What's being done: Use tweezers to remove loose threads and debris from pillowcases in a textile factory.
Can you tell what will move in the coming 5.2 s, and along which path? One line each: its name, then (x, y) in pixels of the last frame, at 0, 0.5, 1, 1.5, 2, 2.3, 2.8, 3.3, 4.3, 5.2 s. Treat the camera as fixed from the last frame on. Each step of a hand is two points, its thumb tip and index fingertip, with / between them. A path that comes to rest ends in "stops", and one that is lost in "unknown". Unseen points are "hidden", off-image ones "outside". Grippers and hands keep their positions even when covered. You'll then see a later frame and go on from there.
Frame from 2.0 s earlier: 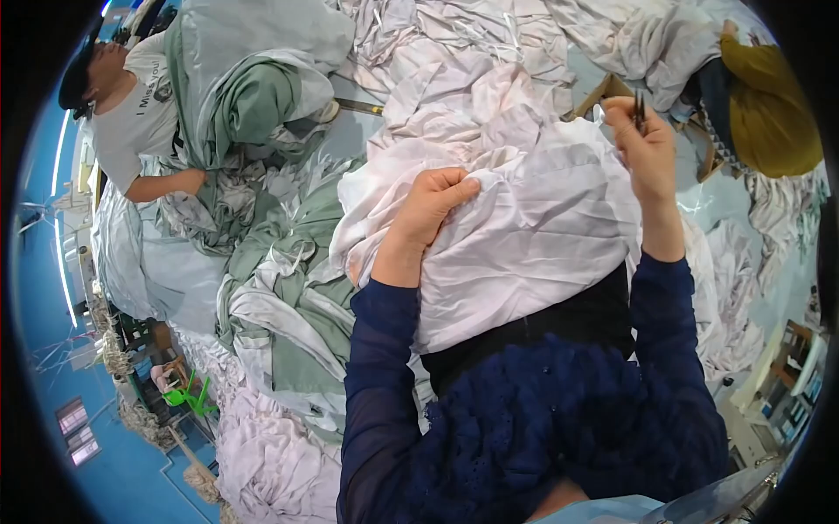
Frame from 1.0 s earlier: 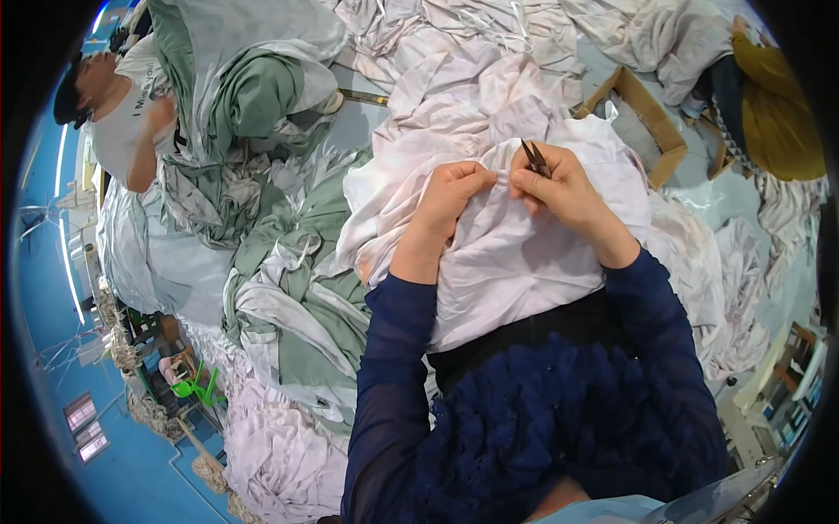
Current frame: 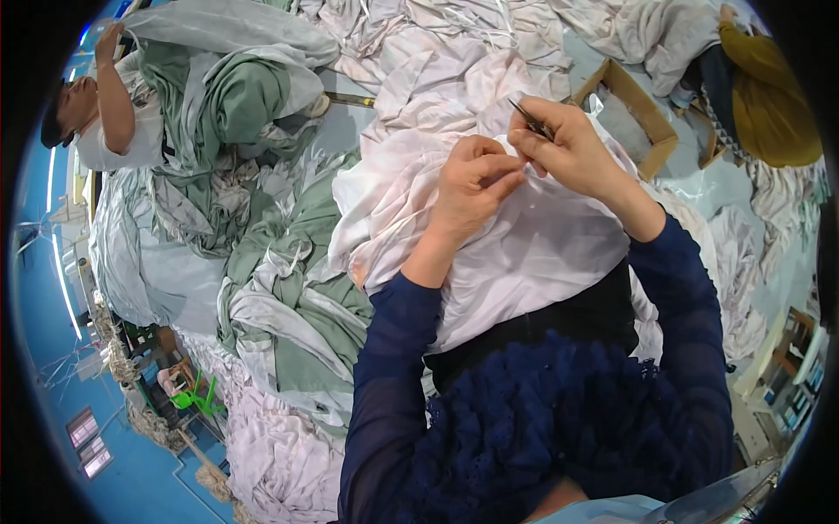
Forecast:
black thread snips: (534, 123) (529, 144) (515, 169) (521, 170) (522, 163) (571, 135) (581, 124) (590, 113) (579, 132) (522, 194)
pale pink pillowcase fabric: (506, 231) (501, 231) (503, 232) (504, 233) (507, 231) (509, 230) (507, 224) (515, 216) (486, 234) (468, 252)
left hand: (517, 175)/(516, 164) (483, 150)/(479, 154) (488, 161)/(484, 162) (495, 166)/(489, 166) (493, 169)/(489, 172) (490, 165)/(486, 168) (481, 163)/(479, 164) (479, 171)/(479, 171) (421, 219)/(416, 225) (390, 247)/(392, 254)
right hand: (515, 134)/(523, 141) (526, 156)/(532, 140) (520, 180)/(521, 165) (521, 178)/(521, 167) (505, 184)/(491, 147) (544, 135)/(545, 129) (613, 99)/(607, 88) (568, 115)/(566, 123) (567, 138)/(569, 116) (501, 199)/(492, 187)

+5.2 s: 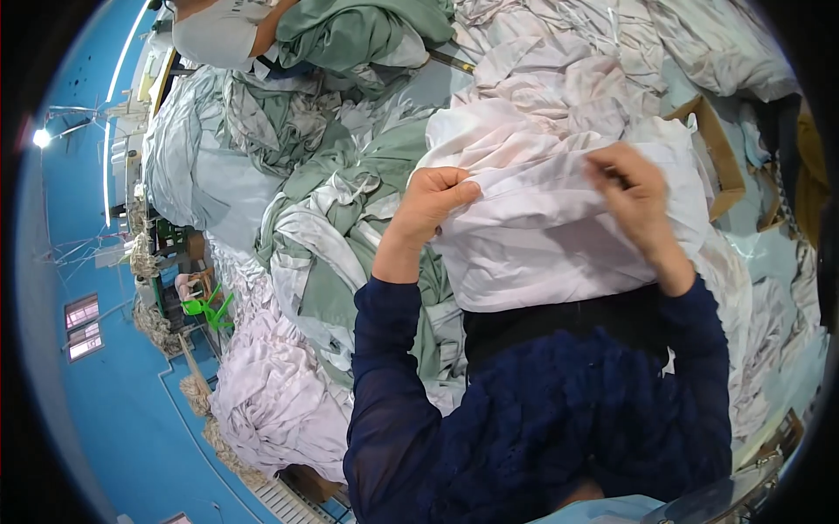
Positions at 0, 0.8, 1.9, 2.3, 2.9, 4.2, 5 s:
black thread snips: (613, 174) (535, 182) (515, 196) (538, 186) (537, 195) (530, 190) (520, 212)
left hand: (476, 188)/(475, 196) (471, 163)/(484, 186) (489, 196)/(490, 183) (491, 196)/(483, 179) (502, 200)/(504, 189) (337, 194)/(343, 197) (473, 209)/(467, 208)
right hand: (594, 173)/(590, 159) (511, 191)/(509, 176) (497, 208)/(509, 192) (517, 190)/(523, 196) (517, 194)/(526, 196) (516, 201)/(518, 180) (509, 219)/(508, 198)

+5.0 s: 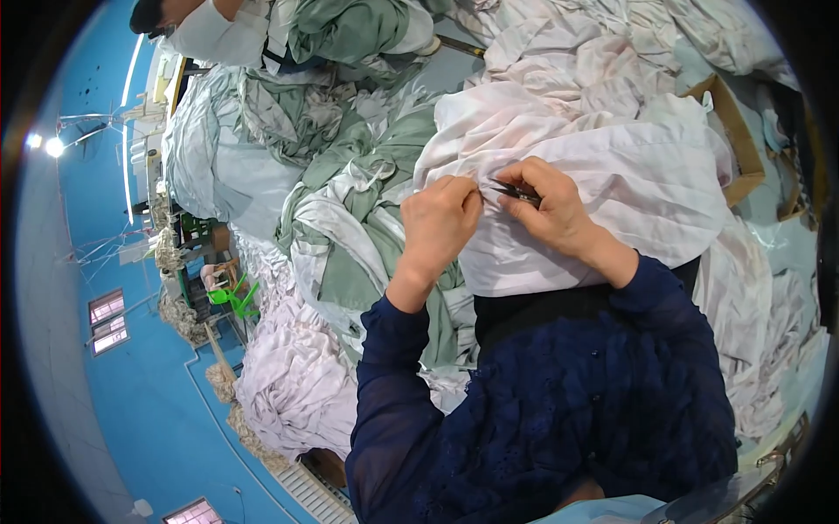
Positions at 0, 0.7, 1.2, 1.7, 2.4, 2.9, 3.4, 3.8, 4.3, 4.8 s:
black thread snips: (518, 193) (485, 212) (484, 211) (485, 207) (489, 207) (489, 220) (479, 173) (470, 176) (489, 155) (494, 153)
pale pink pillowcase fabric: (564, 200) (560, 199) (560, 199) (562, 200) (561, 200) (548, 198) (547, 194) stops
left hand: (473, 191)/(467, 190) (467, 207)/(465, 209) (467, 207)/(465, 210) (469, 209)/(466, 212) (462, 207)/(462, 212) (435, 208)/(439, 214) (439, 179)/(441, 179) (439, 172)/(447, 171) (437, 171)/(443, 179) (453, 194)/(448, 187)
right hand: (508, 200)/(505, 178) (493, 211)/(488, 235) (490, 211)/(483, 233) (491, 208)/(482, 229) (493, 208)/(485, 228) (483, 229)/(482, 218) (482, 188)/(479, 169) (478, 187)/(473, 165) (484, 168)/(484, 150) (487, 165)/(486, 149)

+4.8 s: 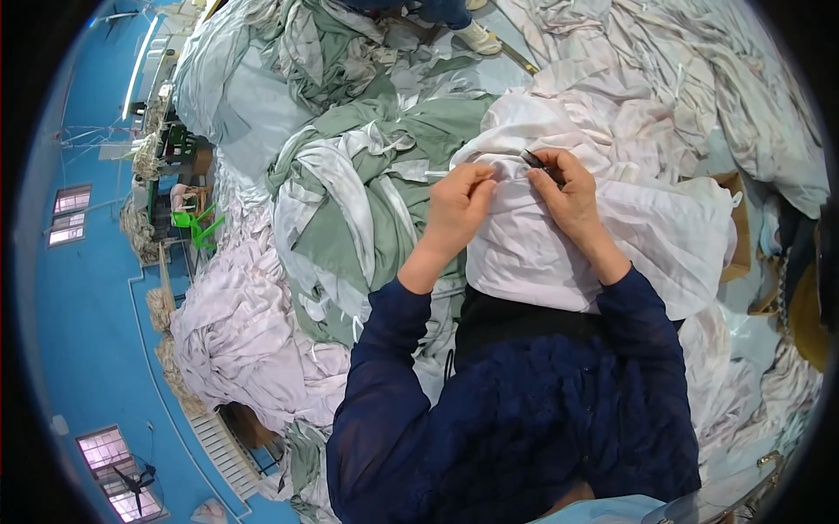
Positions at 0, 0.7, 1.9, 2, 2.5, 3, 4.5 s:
black thread snips: (543, 165) (549, 169) (505, 193) (509, 194) (680, 164) hidden hidden
pale pink pillowcase fabric: (579, 216) (581, 216) (578, 216) (580, 217) (586, 219) (646, 241) (597, 227)
left hand: (492, 187)/(490, 179) (491, 190)/(492, 194) (493, 201)/(493, 203) (494, 200)/(494, 202) (577, 98)/(581, 105) (813, 209)/(811, 204) (754, 243)/(771, 235)
right hand: (533, 173)/(536, 159) (541, 174)/(546, 157) (524, 209)/(515, 193) (525, 208)/(518, 193) (673, 163)/(680, 151) (623, 190)/(627, 182) (639, 192)/(658, 162)

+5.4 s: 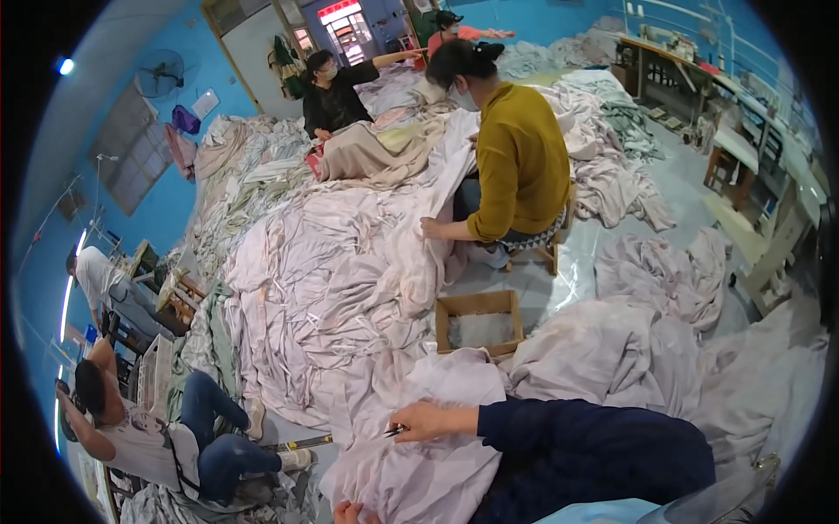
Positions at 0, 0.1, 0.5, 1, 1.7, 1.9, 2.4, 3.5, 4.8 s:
black thread snips: (395, 430) (397, 431) (397, 450) (385, 412) (370, 500) (376, 484) (375, 488) (373, 500) (379, 463)
pale pink pillowcase fabric: (413, 458) (413, 460) (414, 479) (416, 486) (413, 496) (413, 496) (400, 501) (401, 503) (409, 489)
left hand: (370, 512)/(359, 503) (368, 516)/(363, 509) outside (364, 519)/(357, 514) (359, 515)/(365, 517) (359, 515)/(366, 516) (374, 511)/(361, 509) (366, 511)/(370, 513) (369, 508)/(369, 512)
right hand: (398, 441)/(397, 430) (398, 442)/(398, 432) (399, 456)/(395, 449) (379, 426)/(384, 419) (373, 507)/(365, 501) (372, 498)/(374, 495) (369, 499)/(375, 496) (380, 502)/(369, 496) (378, 471)/(376, 462)

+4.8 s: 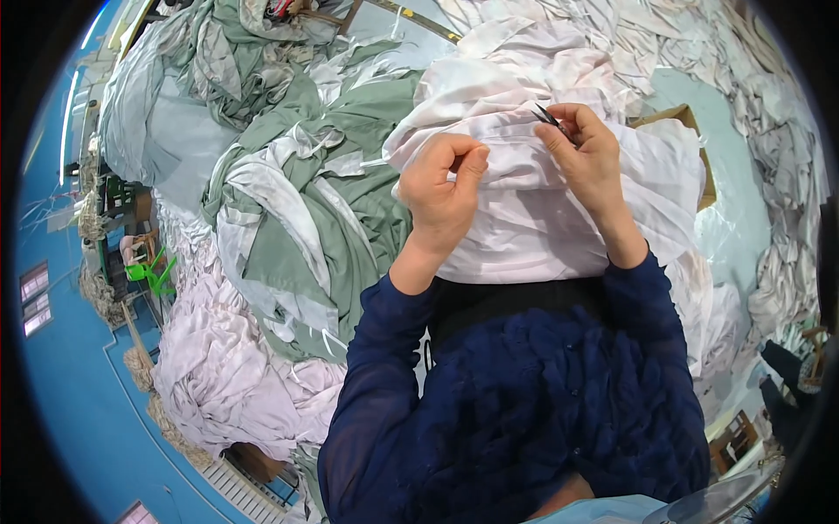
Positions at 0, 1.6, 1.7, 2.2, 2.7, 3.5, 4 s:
black thread snips: (552, 122) (546, 138) (537, 139) (524, 133) (523, 130) (587, 146) (741, 173)
pale pink pillowcase fabric: (535, 181) (543, 189) (543, 188) (541, 190) (540, 189) (581, 195) (563, 188)
left hand: (483, 149)/(475, 153) (498, 128)/(494, 130) (497, 127)/(492, 131) (497, 128)/(493, 133) (500, 127)/(496, 131) (567, 155)/(572, 149) (448, 152)/(439, 126)
right hand: (540, 127)/(548, 116) (539, 142)/(543, 125) (537, 148)/(541, 128) (532, 145)/(534, 131) (534, 142)/(535, 128) (580, 145)/(590, 146) (742, 169)/(745, 172)

